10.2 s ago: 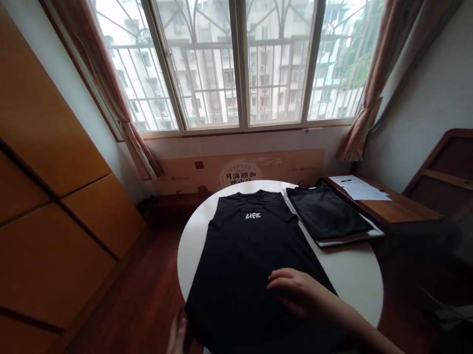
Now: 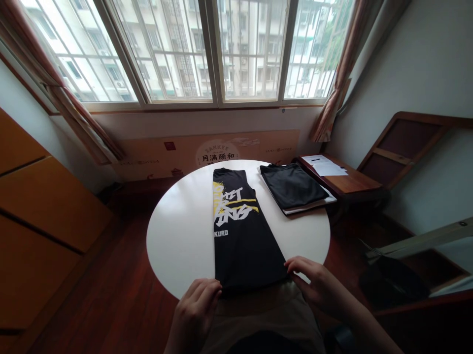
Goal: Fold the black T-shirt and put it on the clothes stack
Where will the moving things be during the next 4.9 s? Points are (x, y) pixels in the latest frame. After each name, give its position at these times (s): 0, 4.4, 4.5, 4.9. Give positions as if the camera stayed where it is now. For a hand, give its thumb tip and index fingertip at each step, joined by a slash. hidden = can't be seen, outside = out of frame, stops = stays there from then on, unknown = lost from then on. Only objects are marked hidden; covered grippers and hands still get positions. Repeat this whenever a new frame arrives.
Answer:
left hand: (216, 292)/(223, 289) (219, 190)/(217, 194) (217, 190)/(216, 191) (241, 242)/(244, 226)
right hand: (293, 276)/(289, 278) (248, 190)/(246, 191) (248, 190)/(246, 188) (238, 214)/(234, 204)

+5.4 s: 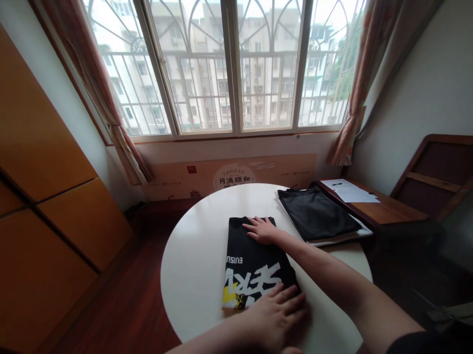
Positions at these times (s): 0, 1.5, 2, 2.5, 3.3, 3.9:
black printed T-shirt: (257, 264) (256, 260) (259, 267) (272, 254) (319, 164) (316, 211)
left hand: outside/(316, 315) (231, 321)/(235, 287) (233, 298)/(240, 293) (249, 254)/(255, 265) (300, 163)/(301, 163) (313, 228)/(316, 231)
right hand: (248, 235)/(243, 226) (300, 311)/(290, 281) (296, 305)/(288, 288) (317, 249)/(307, 250) (345, 156)/(342, 153) (358, 219)/(345, 218)

